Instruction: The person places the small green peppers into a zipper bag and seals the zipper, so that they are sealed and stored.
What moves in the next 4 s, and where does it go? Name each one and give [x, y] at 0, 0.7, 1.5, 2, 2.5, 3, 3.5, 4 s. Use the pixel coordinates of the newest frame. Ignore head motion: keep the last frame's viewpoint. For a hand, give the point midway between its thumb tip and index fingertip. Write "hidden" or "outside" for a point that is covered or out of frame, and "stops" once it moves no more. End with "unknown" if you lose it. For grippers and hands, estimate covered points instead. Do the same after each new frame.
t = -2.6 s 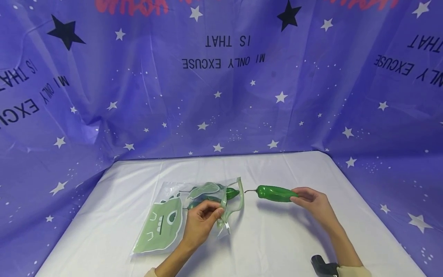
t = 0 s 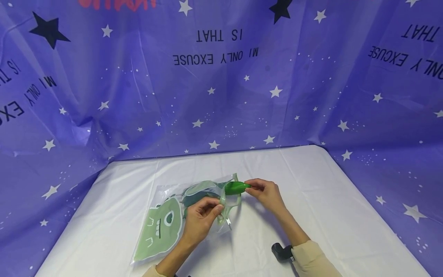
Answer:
green pepper: [233, 188] [226, 187] [222, 186] [219, 185] [218, 186] [219, 188] [221, 194] [221, 194]
left hand: [220, 207] [221, 208] [223, 209] [223, 211] [222, 210] [221, 210] [224, 211] [233, 221]
right hand: [245, 188] [237, 188] [230, 187] [230, 185] [231, 186] [231, 189] [242, 188] [248, 188]

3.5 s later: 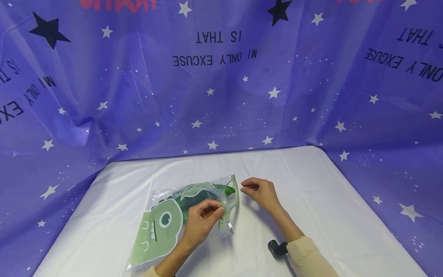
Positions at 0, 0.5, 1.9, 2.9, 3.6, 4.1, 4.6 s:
clear zipper bag with green dinosaur print: [183, 220] [188, 221] [191, 227] [211, 197] [210, 189] [209, 191] [210, 194]
left hand: [223, 211] [232, 220] [240, 254] [232, 235] [227, 208] [230, 212] [238, 223]
right hand: [240, 188] [247, 188] [238, 194] [250, 165] [251, 211] [244, 223] [247, 229]

